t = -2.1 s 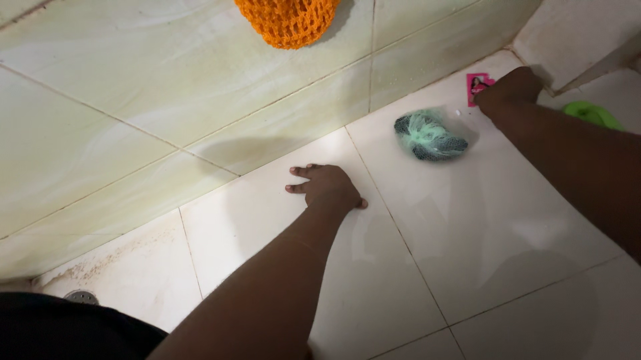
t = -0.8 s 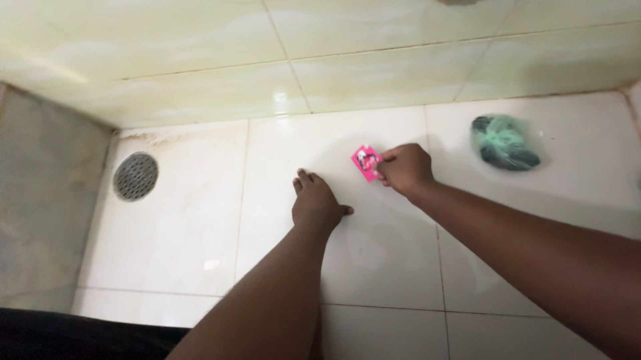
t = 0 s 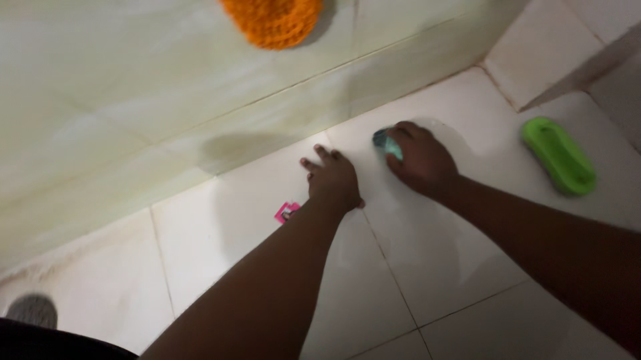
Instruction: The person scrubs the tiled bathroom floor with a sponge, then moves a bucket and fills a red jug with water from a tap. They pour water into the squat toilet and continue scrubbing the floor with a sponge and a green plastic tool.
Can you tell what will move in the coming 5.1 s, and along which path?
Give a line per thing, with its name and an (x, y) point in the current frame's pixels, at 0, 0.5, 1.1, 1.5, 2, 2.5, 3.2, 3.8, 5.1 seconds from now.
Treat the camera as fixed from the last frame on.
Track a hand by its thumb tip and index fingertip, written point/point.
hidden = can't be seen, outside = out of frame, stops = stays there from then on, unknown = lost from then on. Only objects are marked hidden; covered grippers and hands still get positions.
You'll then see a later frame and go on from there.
green mesh scrubbing sponge: (391, 143) (379, 125) (459, 84) (393, 109) (452, 80) (429, 96) (368, 123) (456, 78) (489, 108)
right hand: (390, 159)/(391, 133) (385, 138)/(381, 118) (456, 89)/(458, 76) (405, 117)/(404, 106) (455, 91)/(464, 77) (428, 110)/(439, 89) (379, 133)/(379, 114) (456, 94)/(467, 76) (491, 119)/(500, 119)

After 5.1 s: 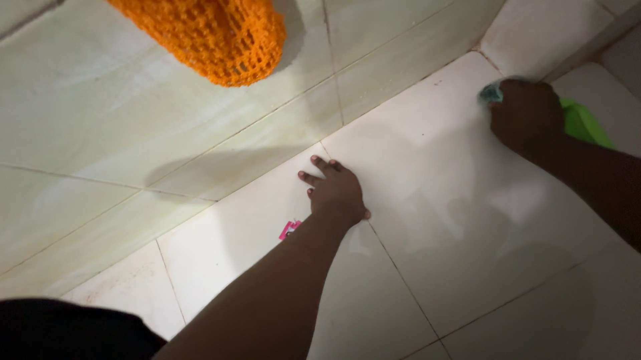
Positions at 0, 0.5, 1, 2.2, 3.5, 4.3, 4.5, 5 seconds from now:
green mesh scrubbing sponge: (492, 94) (467, 69) (466, 67) (505, 111) (467, 63) (496, 93) (492, 89) (502, 104)
left hand: (369, 217)/(328, 159) (369, 218)/(328, 159) (368, 217)/(327, 157) (453, 163)/(443, 98) (435, 168)/(435, 100) stops
right hand: (495, 106)/(506, 104) (477, 84)/(489, 84) (479, 83)/(486, 82) (524, 125)/(511, 115) (482, 87)/(478, 74) (504, 115)/(500, 102) (504, 113)/(500, 95) (510, 124)/(510, 107)

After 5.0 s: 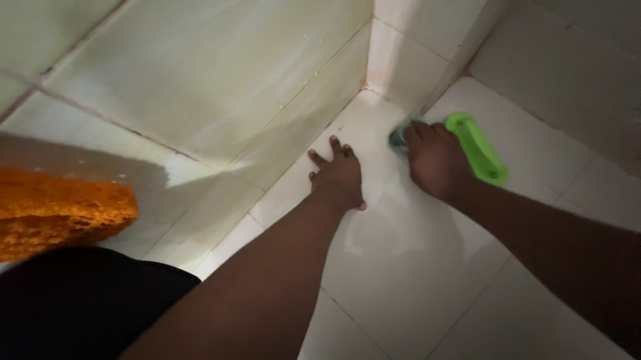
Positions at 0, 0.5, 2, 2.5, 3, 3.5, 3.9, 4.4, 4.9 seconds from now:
green mesh scrubbing sponge: (401, 137) (413, 131) (414, 154) (452, 89) (409, 138) (457, 86) (416, 132) (455, 91) (403, 145)
right hand: (412, 154)/(408, 138) (423, 147)/(419, 132) (421, 174)/(417, 155) (457, 105)/(462, 96) (412, 158)/(416, 143) (452, 100)/(460, 85) (423, 149)/(425, 132) (454, 105)/(463, 91) (412, 167)/(413, 150)

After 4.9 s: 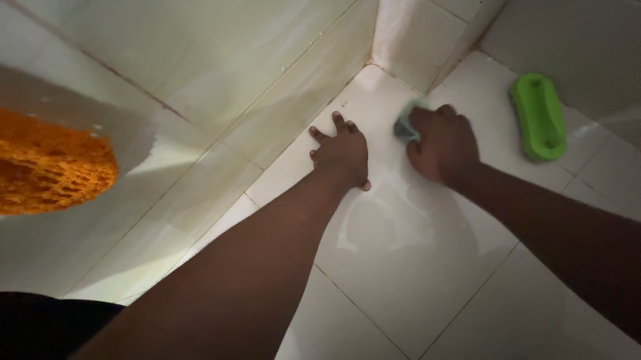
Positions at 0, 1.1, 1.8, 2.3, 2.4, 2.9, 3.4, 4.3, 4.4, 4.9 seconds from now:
green mesh scrubbing sponge: (409, 122) (392, 133) (450, 107) (367, 170) (366, 170) (401, 127) (383, 153) hidden hidden hidden
green plastic scrub brush: (539, 116) (539, 116) (539, 116) (539, 116) (539, 116) (539, 116) (539, 116) (539, 116) (539, 111) (540, 98)
left hand: (368, 189)/(347, 120) (367, 188)/(347, 120) (367, 186)/(345, 119) (359, 205)/(344, 143) (363, 207)/(341, 161) (376, 176)/(354, 155) (354, 174)/(340, 156) (398, 159)/(365, 104) (400, 168)/(364, 108) (384, 199)/(368, 139)
right hand: (418, 146)/(419, 128) (402, 156)/(398, 136) (451, 124)/(466, 96) (380, 194)/(370, 165) (380, 191)/(370, 164) (405, 148)/(401, 122) (385, 174)/(381, 148) (436, 113)/(456, 76) (463, 109)/(493, 75) (523, 117)/(557, 99)

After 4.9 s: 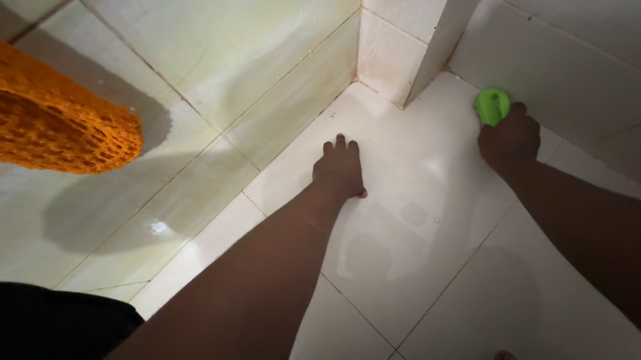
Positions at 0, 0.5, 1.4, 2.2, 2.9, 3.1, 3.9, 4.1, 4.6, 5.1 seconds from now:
green plastic scrub brush: (495, 111) (440, 104) (375, 143) (402, 147) (357, 98) (402, 138) (354, 112) (342, 147) (355, 102) (326, 127)
left hand: (365, 198)/(351, 146) (357, 185)/(333, 133) (332, 200)/(308, 141) (334, 207)/(306, 139) (332, 210)/(304, 140) (332, 210)/(305, 139) (332, 211)/(305, 141) (331, 210)/(305, 140) (332, 208)/(306, 139) (317, 248)/(270, 196)
right hand: (487, 130)/(514, 115) (436, 128)/(462, 104) (370, 154)/(382, 139) (401, 162)/(407, 138) (361, 114)/(366, 97) (400, 155)/(407, 135) (352, 127)/(358, 106) (342, 161)/(347, 134) (352, 118)/(359, 94) (329, 143)/(326, 121)

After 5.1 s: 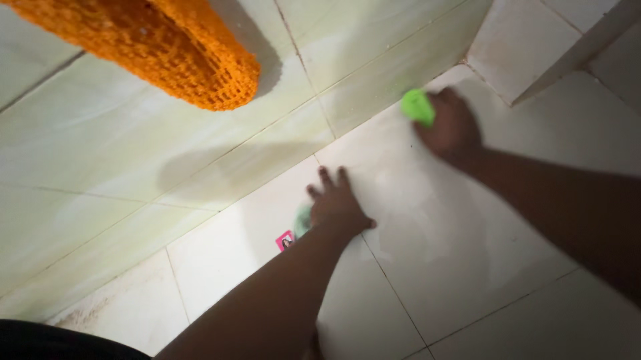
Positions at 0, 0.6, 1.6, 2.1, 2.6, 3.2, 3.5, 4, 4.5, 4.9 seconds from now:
green plastic scrub brush: (421, 109) (429, 102) (437, 106) (389, 160) (458, 109) (385, 191) (435, 138) (447, 134) (454, 138) (486, 119)
left hand: (376, 227)/(342, 166) (369, 235)/(328, 173) (368, 235)/(327, 173) (370, 235)/(327, 173) (369, 236)/(327, 173) (370, 236)/(327, 173) (369, 235)/(326, 173) (367, 236)/(355, 163) (365, 235)/(352, 161) (383, 221)/(398, 149)
right hand: (417, 126)/(421, 102) (425, 119)/(428, 98) (434, 122)/(441, 98) (394, 173)/(397, 149) (452, 128)/(462, 108) (389, 206)/(391, 180) (429, 155)/(437, 129) (444, 152)/(455, 128) (449, 154)/(462, 128) (479, 138)/(492, 118)

